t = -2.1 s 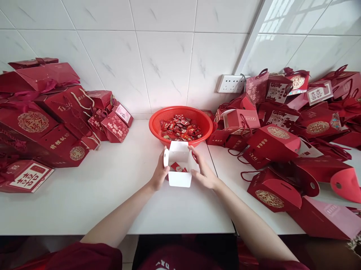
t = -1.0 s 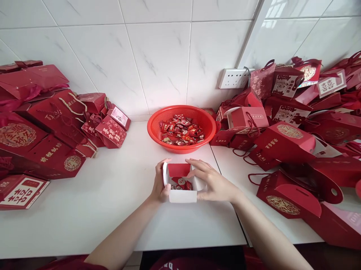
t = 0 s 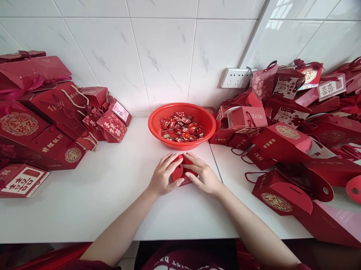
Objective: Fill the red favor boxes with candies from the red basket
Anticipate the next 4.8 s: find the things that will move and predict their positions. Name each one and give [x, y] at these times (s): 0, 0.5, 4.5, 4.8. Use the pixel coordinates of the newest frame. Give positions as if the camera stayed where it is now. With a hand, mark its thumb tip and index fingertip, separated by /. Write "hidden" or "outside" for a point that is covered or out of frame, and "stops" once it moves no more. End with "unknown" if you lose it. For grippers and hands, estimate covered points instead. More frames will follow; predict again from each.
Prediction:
small red favor box with gold emblem: [182, 171] [168, 167] [137, 114] [137, 114]
left hand: [183, 178]/[183, 159] [166, 174]/[165, 157] outside [190, 179]/[190, 179]
right hand: [186, 175]/[180, 166] [192, 174]/[186, 171] [212, 169]/[206, 173] [210, 162]/[202, 164]

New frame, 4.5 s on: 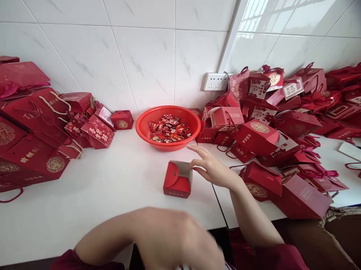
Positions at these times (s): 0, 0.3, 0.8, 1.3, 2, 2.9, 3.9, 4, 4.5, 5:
small red favor box with white interior: [178, 180] [176, 178] [173, 170] [177, 171] [177, 166] [175, 173] [175, 168] stops
left hand: outside [176, 178]/[176, 178] [154, 164]/[165, 160] [162, 171]/[167, 171] [164, 163]/[167, 155] [166, 168]/[170, 157] [158, 122]/[157, 122] [163, 127]/[158, 127] [170, 145]/[171, 140] [175, 126]/[176, 126]
right hand: [197, 166]/[191, 171] [195, 160]/[187, 163] [190, 167]/[188, 162] [189, 162]/[185, 166] [187, 171]/[187, 175] [185, 181]/[184, 181] [192, 163]/[188, 154] [195, 159]/[192, 152] [197, 156]/[193, 152] [197, 156]/[193, 152]

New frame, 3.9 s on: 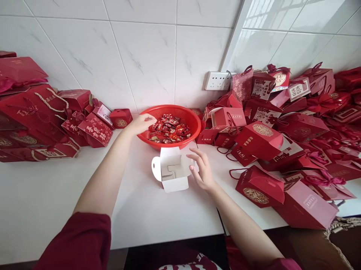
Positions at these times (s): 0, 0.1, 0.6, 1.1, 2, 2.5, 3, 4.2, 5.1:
dark red candy packet: hidden hidden [169, 138] [173, 133] [169, 175] stops
left hand: [157, 123]/[156, 122] [162, 127]/[157, 127] [169, 146]/[170, 140] [174, 127]/[175, 127] [167, 189]/[156, 152] [167, 187]/[157, 154] [168, 186]/[159, 153] [168, 187]/[158, 153] [158, 121]/[155, 122]
right hand: [190, 166]/[187, 157] [194, 162]/[190, 155] [196, 159]/[191, 154] [196, 159]/[192, 155] [171, 147]/[168, 150] [169, 133]/[169, 129] [177, 147]/[172, 139] [178, 157]/[175, 158] [201, 153]/[192, 155]

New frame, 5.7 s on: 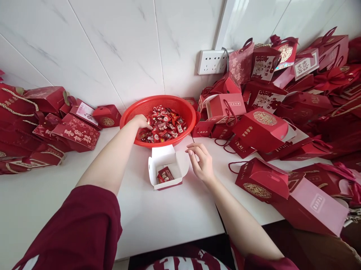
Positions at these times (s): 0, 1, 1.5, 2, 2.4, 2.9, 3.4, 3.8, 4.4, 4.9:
small red favor box with white interior: [167, 171] [167, 171] [167, 171] [167, 171] [167, 171] [167, 171] [167, 171] [166, 172] [170, 181] [168, 180]
left hand: [153, 131]/[147, 127] [150, 129]/[152, 127] [159, 114]/[149, 117] [164, 122]/[160, 118] [161, 116]/[156, 117] [159, 118]/[160, 106] [156, 140]/[164, 128] [158, 185]/[153, 154] [163, 199]/[151, 159] [160, 194]/[152, 157]
right hand: [191, 151]/[186, 154] [189, 154]/[184, 156] [189, 152]/[184, 153] [189, 152]/[184, 153] [188, 153]/[185, 154] [188, 154]/[183, 155] [189, 155]/[185, 156] [191, 156]/[186, 155] [191, 150]/[186, 149] [165, 178]/[163, 179]

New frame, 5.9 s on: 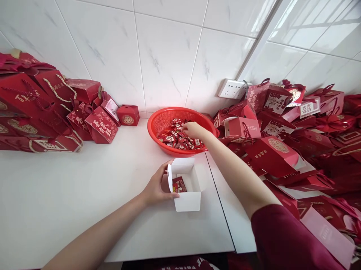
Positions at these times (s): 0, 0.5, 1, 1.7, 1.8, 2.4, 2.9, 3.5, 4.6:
red and white wrapped candy: hidden [174, 136] [187, 180] [187, 180] [187, 180] [187, 180] [187, 180] [187, 180] hidden
left hand: [179, 197]/[175, 161] [178, 199]/[173, 162] [179, 200]/[174, 160] [178, 193]/[171, 160] [178, 193]/[171, 160] [179, 208]/[173, 165] [179, 206]/[173, 164] [179, 203]/[173, 163] [179, 186]/[174, 157]
right hand: [186, 133]/[181, 134] [178, 138]/[169, 129] [191, 146]/[186, 146] [189, 135]/[179, 132] [187, 134]/[180, 132] [186, 148]/[180, 145] [180, 141]/[179, 142] [182, 139]/[181, 135] [209, 132]/[206, 125]

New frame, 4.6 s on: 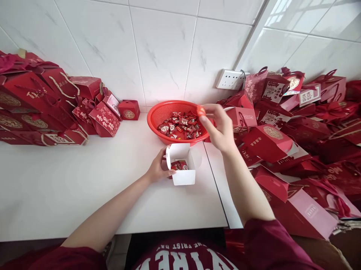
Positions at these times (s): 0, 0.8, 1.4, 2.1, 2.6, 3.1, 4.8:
small red favor box with white interior: [181, 165] [182, 161] [182, 159] [191, 162] [191, 162] [186, 165] [128, 94]
small orange-red wrapped candy: [201, 112] [178, 160] [178, 160] hidden hidden hidden hidden
left hand: [176, 171]/[172, 146] [165, 164]/[163, 142] [178, 171]/[171, 145] [167, 103]/[177, 88] [180, 133]/[190, 131] [189, 177]/[190, 154] [134, 93]/[131, 86]
right hand: [200, 119]/[197, 113] [220, 153]/[215, 143] [192, 165]/[194, 149] unknown

